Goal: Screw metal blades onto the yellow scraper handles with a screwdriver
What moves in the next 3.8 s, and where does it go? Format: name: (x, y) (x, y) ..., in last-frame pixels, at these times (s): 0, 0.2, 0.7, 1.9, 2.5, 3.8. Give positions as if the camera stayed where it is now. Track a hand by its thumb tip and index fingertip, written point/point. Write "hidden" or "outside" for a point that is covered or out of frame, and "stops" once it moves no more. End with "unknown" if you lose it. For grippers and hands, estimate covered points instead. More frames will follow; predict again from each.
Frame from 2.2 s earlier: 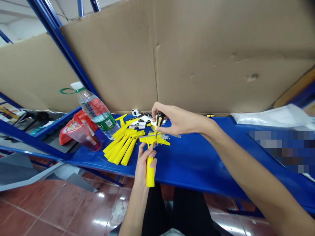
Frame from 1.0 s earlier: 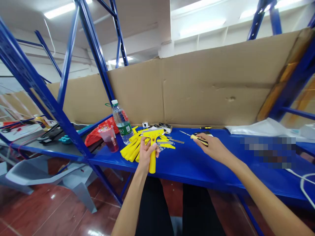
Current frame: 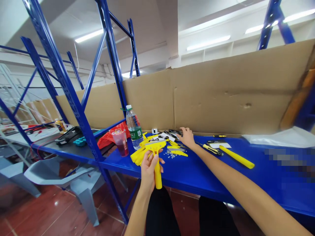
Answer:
yellow scraper with blade: (157, 164) (156, 163) (152, 166) (175, 134) (167, 128) (188, 144)
black and white card sleeve: hidden hidden (174, 135) (190, 132) (183, 133) (181, 131)
left hand: (159, 154)/(153, 152) (157, 152)/(154, 152) (150, 156)/(153, 150) (176, 127)/(177, 130) (164, 123)/(164, 119) (182, 134)/(180, 132)
right hand: (177, 134)/(178, 129) (171, 137)/(174, 135) (178, 134)/(177, 134) (199, 128)/(198, 134) (187, 137)/(187, 133) (181, 135)/(184, 138)

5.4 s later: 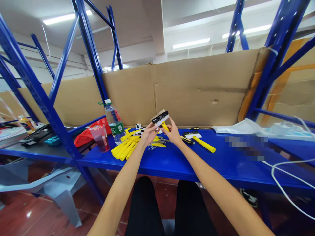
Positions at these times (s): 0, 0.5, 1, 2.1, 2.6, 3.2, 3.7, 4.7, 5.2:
yellow scraper with blade: (165, 127) (165, 125) (182, 135) (200, 143) stops
black and white card sleeve: (160, 118) (159, 119) (176, 131) (195, 134) stops
yellow scraper with card sleeve: (203, 143) (203, 143) (203, 143) (215, 146) (213, 143) stops
left hand: (157, 125)/(156, 122) (152, 121)/(155, 123) (156, 121)/(161, 124) (140, 134)/(139, 132) (137, 133)/(136, 132) (178, 137)/(179, 132) (152, 147)/(154, 143) (149, 149)/(150, 148) (148, 149)/(148, 150)
right hand: (160, 129)/(166, 117) (164, 128)/(161, 119) (183, 137)/(178, 130) (203, 137)/(207, 132) (173, 132)/(173, 121) (174, 128)/(172, 134) (181, 123)/(177, 128) (178, 125)/(176, 130) (177, 127)/(179, 129)

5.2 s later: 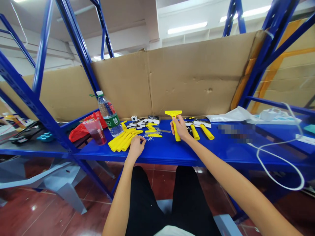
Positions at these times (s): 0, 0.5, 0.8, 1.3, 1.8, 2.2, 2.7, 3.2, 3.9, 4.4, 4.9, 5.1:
yellow scraper handle: (175, 125) (174, 130) (174, 131) (172, 134) (174, 134) (176, 133) (175, 133) (177, 134) stops
thin metal blade: hidden hidden hidden hidden hidden hidden (162, 116) (171, 119) (177, 115) (176, 116) (174, 116) (173, 117)
yellow plastic clamp plate: hidden hidden hidden hidden hidden hidden hidden hidden (157, 134) (157, 133) (154, 111) (154, 104)
left hand: (144, 140)/(145, 141) (146, 141)/(147, 142) (148, 142)/(148, 142) (150, 132)/(150, 133) (148, 137)/(148, 138) (157, 133)/(156, 131) (164, 116)/(163, 116) (173, 119)/(171, 120) (159, 135)/(159, 134) (159, 137)/(155, 134) (155, 110)/(154, 110) (151, 104)/(149, 105)
right hand: (172, 117)/(174, 119) (169, 123)/(171, 123) (168, 125)/(170, 124) (162, 127)/(166, 128) (163, 128)/(167, 130) (165, 126)/(169, 128) (165, 123)/(169, 126) (166, 121)/(169, 127) (175, 113)/(175, 122) (175, 114)/(174, 122) (172, 116)/(174, 123) (172, 117)/(173, 123)

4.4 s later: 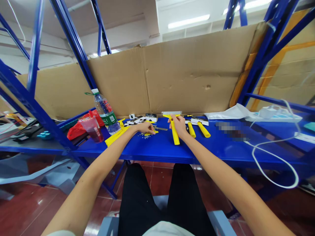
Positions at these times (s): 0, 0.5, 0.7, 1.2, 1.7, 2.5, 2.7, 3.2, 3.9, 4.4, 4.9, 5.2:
yellow plastic clamp plate: (153, 131) (150, 109) (149, 101) (165, 114) (164, 119) (165, 120) (165, 121) (166, 119) stops
left hand: (155, 134)/(152, 132) (150, 108)/(150, 108) (146, 102)/(144, 103) (162, 113)/(159, 116) (163, 119)/(161, 118) (163, 120)/(162, 119) (163, 120)/(162, 119) (161, 117)/(160, 119) stops
right hand: (170, 112)/(170, 120) (167, 113)/(169, 120) (167, 115)/(169, 121) (163, 116)/(167, 122) (163, 120)/(166, 122) (159, 122)/(164, 125) (159, 121)/(164, 125) (161, 120)/(165, 125) (162, 119)/(165, 124) stops

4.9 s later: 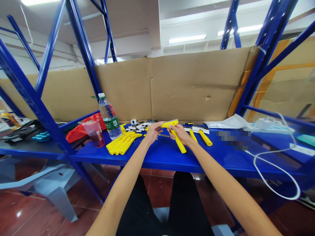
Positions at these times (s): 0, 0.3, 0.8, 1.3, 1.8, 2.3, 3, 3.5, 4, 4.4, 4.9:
yellow scraper handle: (177, 138) (177, 138) (189, 145) (203, 154) (195, 155) (184, 159) (185, 160) (185, 161) (184, 158) stops
thin metal blade: (170, 121) (171, 120) (186, 125) (205, 133) (195, 135) (178, 138) (182, 138) stops
yellow plastic clamp plate: (170, 124) (170, 124) (188, 129) (207, 138) (196, 140) (180, 141) (182, 140) (180, 141) (181, 140) stops
left hand: (162, 123)/(164, 122) (163, 123)/(164, 123) (152, 138)/(152, 135) (144, 144)/(146, 142) (145, 144)/(146, 145) (144, 139)/(145, 141) (175, 140)/(176, 141) (173, 143)/(174, 137) (153, 137)/(153, 135) (148, 143)/(148, 144) (148, 137)/(148, 139)
right hand: (167, 125)/(169, 128) (168, 126)/(169, 128) (183, 128)/(182, 138) (201, 140)/(199, 148) (191, 141)/(191, 149) (176, 141)/(178, 146) (177, 142)/(176, 146) (175, 142)/(176, 147) (177, 140)/(179, 145) stops

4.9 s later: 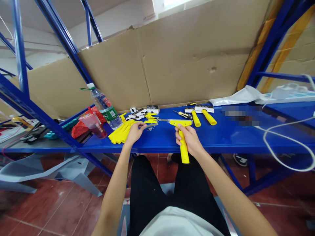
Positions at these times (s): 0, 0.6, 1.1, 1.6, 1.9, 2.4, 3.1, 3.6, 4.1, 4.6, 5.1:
yellow scraper handle: (183, 141) (184, 144) (184, 143) (183, 139) (183, 139) (174, 140) (127, 141) (127, 140) (132, 139) (138, 139) (138, 141)
thin metal blade: (179, 120) (178, 121) (177, 122) (181, 118) (181, 118) (178, 118) (125, 120) (126, 122) (131, 122) hidden hidden
yellow plastic clamp plate: (181, 123) (182, 125) (179, 125) (183, 121) (182, 121) (179, 121) (126, 123) (126, 125) (131, 124) (138, 125) (138, 126)
left hand: (147, 124)/(147, 126) (186, 123)/(185, 123) (184, 126)/(185, 121) (186, 130)/(183, 122) (185, 133)/(185, 122) (174, 135)/(181, 123) (129, 142)/(125, 125) (128, 143)/(128, 126) (133, 140)/(129, 125) (142, 141)/(138, 125) (141, 142)/(139, 126)
right hand: (175, 123)/(178, 130) (175, 125)/(177, 128) (175, 125)/(177, 130) (178, 123)/(181, 128) (178, 124)/(178, 127) (172, 135)/(171, 128) (153, 128)/(154, 125) (147, 133)/(152, 131) (149, 120)/(152, 120) (140, 123)/(141, 122) (136, 125)/(138, 127)

